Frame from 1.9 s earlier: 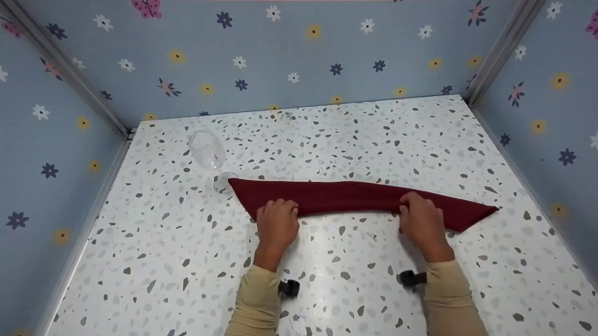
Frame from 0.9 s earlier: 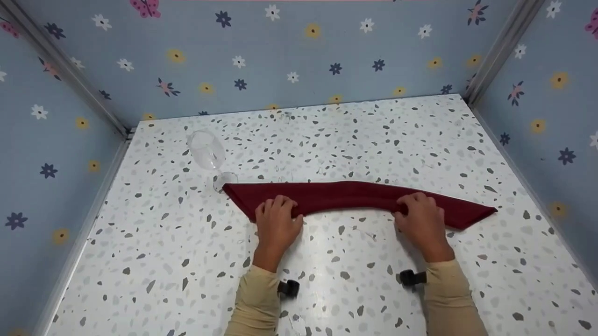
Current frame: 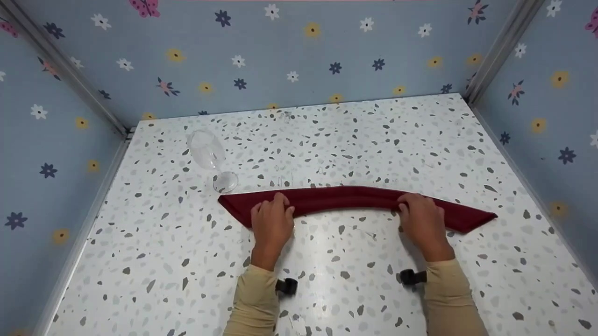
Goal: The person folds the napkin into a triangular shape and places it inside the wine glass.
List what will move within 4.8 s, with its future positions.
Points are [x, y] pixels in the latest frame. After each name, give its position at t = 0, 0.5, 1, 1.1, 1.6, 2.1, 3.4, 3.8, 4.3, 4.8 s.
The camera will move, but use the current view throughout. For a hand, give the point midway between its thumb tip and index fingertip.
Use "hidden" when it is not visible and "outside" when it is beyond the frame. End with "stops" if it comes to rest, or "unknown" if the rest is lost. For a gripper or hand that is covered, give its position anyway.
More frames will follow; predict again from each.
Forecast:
dark red cloth napkin: [352, 197] [351, 198] [350, 197] [351, 197] [349, 203] [349, 203] [344, 202] [343, 204] [342, 206] [339, 209]
left hand: [283, 202] [284, 205] [280, 202] [279, 201] [275, 199] [273, 197] [279, 198] [284, 200] [310, 206] [321, 207]
right hand: [392, 198] [394, 199] [394, 201] [395, 201] [397, 201] [397, 197] [362, 193] [361, 200] [357, 204] [347, 208]

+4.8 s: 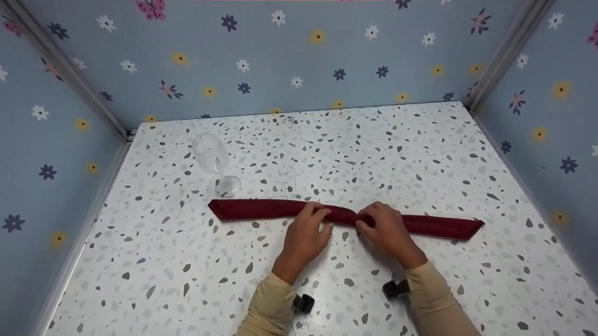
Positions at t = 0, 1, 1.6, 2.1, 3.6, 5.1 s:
dark red cloth napkin: [343, 216] [339, 227] [336, 231] [335, 232] [337, 229] [330, 224]
left hand: [325, 214] [328, 220] [329, 228] [333, 230] [328, 222] [324, 222]
right hand: [351, 215] [337, 229] [335, 232] [336, 233] [367, 211] [363, 204]

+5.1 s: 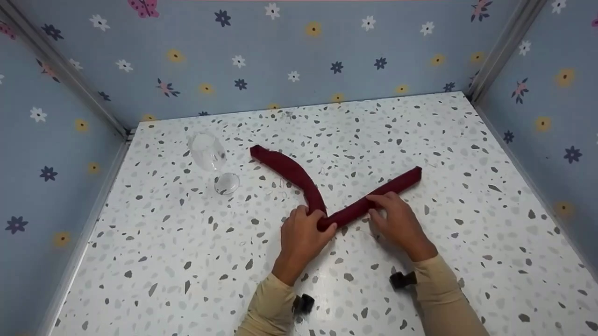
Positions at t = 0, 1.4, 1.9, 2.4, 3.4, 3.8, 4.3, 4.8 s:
dark red cloth napkin: [329, 219] [353, 184] [353, 184] [354, 184] [363, 186] [370, 187] [376, 189] [380, 189]
left hand: [322, 217] [330, 205] [332, 206] [331, 205] [344, 210] [346, 211] [351, 215] [350, 215]
right hand: [362, 199] [358, 189] [357, 188] [357, 189] [368, 180] [374, 178] [375, 177] [370, 180]

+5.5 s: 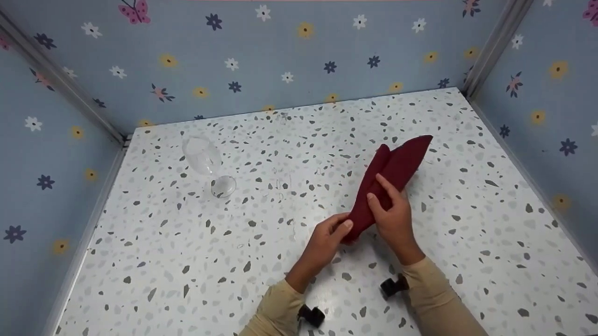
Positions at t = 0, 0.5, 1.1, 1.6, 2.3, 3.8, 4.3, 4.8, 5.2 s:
dark red cloth napkin: [385, 185] [382, 177] [362, 171] [360, 173] [368, 172] [382, 167] stops
left hand: [347, 214] [344, 213] [327, 205] [324, 205] [326, 205] [265, 189] [246, 187] [232, 182] [227, 178]
right hand: [365, 179] [361, 175] [341, 174] [339, 179] [344, 178] [351, 176] stops

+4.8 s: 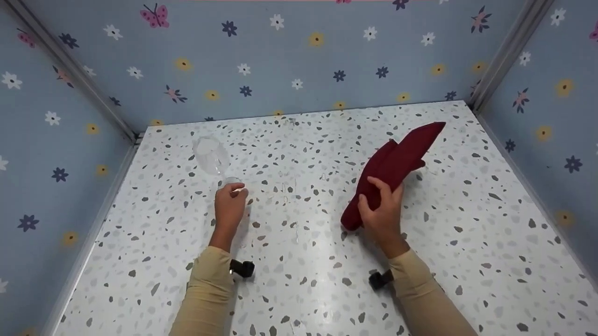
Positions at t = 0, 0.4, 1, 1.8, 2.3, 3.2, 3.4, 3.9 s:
left hand: [239, 183] [233, 179] [219, 176] [212, 163] [213, 159] [207, 152] stops

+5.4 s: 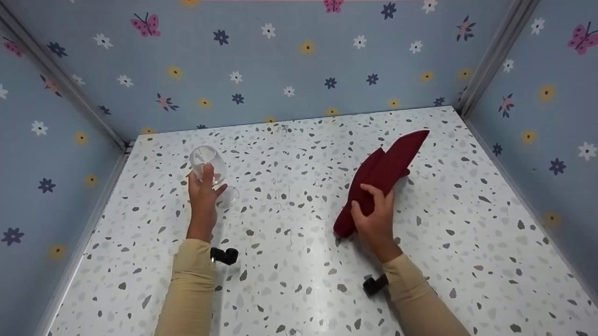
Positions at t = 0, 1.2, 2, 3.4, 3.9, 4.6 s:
clear wine glass: [212, 173] [228, 172] [242, 172] [266, 174] [271, 174] [280, 176]
left hand: [200, 160] [218, 161] [232, 162] [256, 163] [263, 163] [272, 165]

